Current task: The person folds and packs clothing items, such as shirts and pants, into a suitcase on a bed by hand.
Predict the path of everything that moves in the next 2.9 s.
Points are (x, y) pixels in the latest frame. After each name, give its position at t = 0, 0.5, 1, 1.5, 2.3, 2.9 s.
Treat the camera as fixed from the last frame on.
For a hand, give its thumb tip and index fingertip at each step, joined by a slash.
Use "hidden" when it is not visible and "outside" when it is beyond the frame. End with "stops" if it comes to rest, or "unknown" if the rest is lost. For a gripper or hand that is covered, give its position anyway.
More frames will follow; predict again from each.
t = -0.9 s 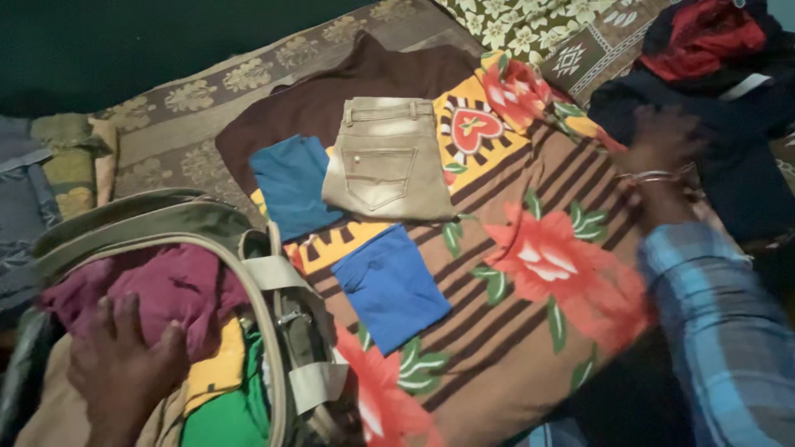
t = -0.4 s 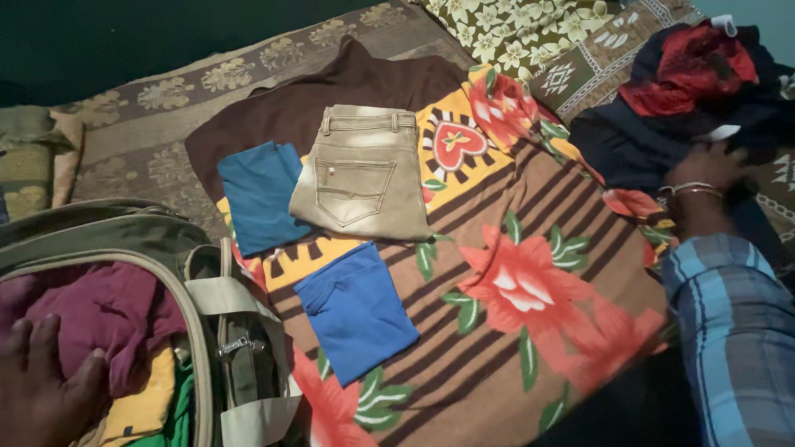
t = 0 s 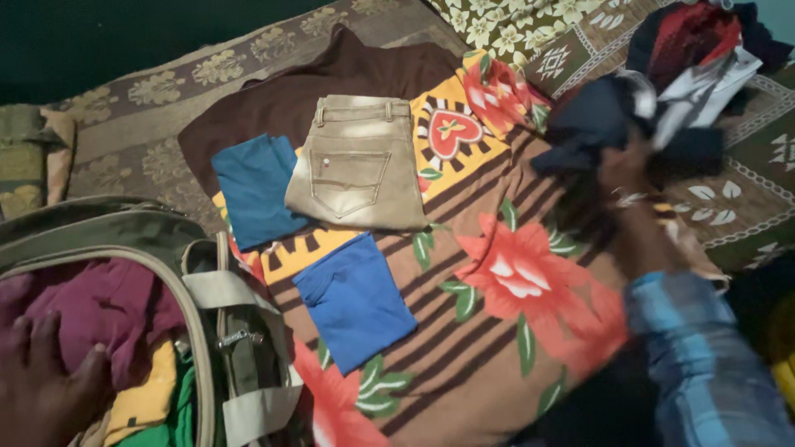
navy track pants with red and white trim: (615, 130) (434, 261) (446, 250) (442, 244) (417, 239) (399, 245)
left hand: (106, 363)/(99, 343) (105, 351)/(56, 317) outside (394, 310)/(360, 295) (345, 273)/(324, 261) (295, 243)/(271, 222)
right hand: (609, 141)/(628, 125) (424, 253)/(423, 234) (384, 291)/(378, 251) (433, 232)/(443, 211) (367, 198)/(370, 174) (352, 257)/(348, 211)

